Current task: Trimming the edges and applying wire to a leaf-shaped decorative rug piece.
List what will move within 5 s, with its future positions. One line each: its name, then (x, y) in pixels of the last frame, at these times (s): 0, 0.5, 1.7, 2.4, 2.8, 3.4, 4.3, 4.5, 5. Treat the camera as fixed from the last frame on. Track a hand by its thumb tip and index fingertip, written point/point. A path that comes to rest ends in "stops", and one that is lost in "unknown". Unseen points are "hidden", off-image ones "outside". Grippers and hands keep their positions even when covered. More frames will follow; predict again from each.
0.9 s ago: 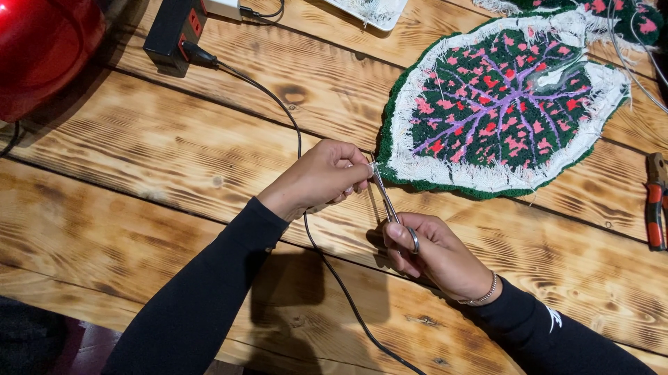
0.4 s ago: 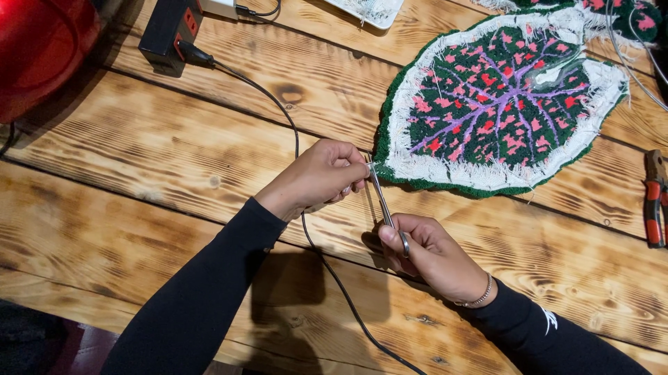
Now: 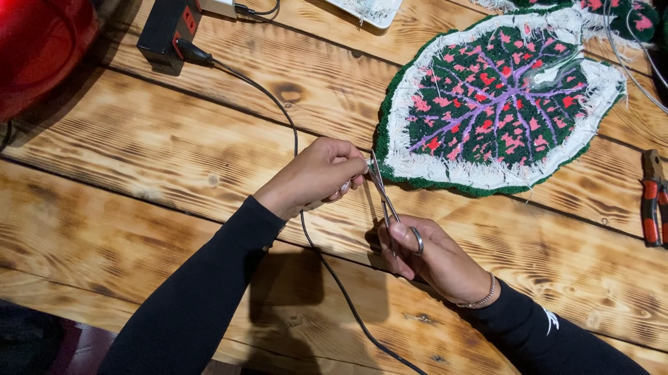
metal scissors: (388, 205) (381, 202) (408, 197) (438, 174) (438, 162) (439, 156) stops
wad of white thread scraps: (345, 186) (345, 188) hidden (345, 165) stops
right hand: (397, 223)/(393, 255) (379, 210)/(377, 244) (409, 219)/(401, 243) (472, 203)/(455, 175) (474, 185)/(452, 163) (481, 169)/(461, 154) (471, 170)/(453, 162) stops

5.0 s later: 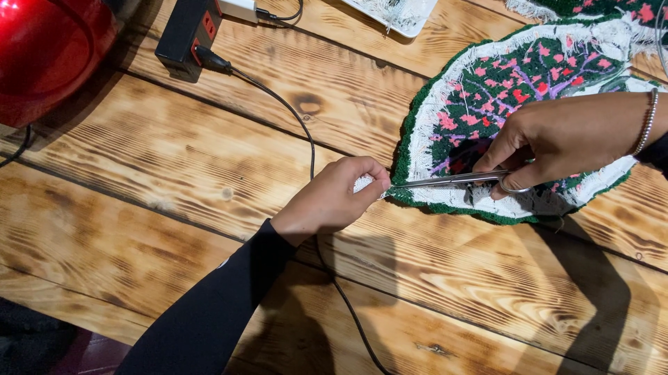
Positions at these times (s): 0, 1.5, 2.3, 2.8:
right hand: (497, 201)/(476, 188) (492, 186)/(490, 184) (490, 190)/(506, 188) (501, 191)/(509, 188)

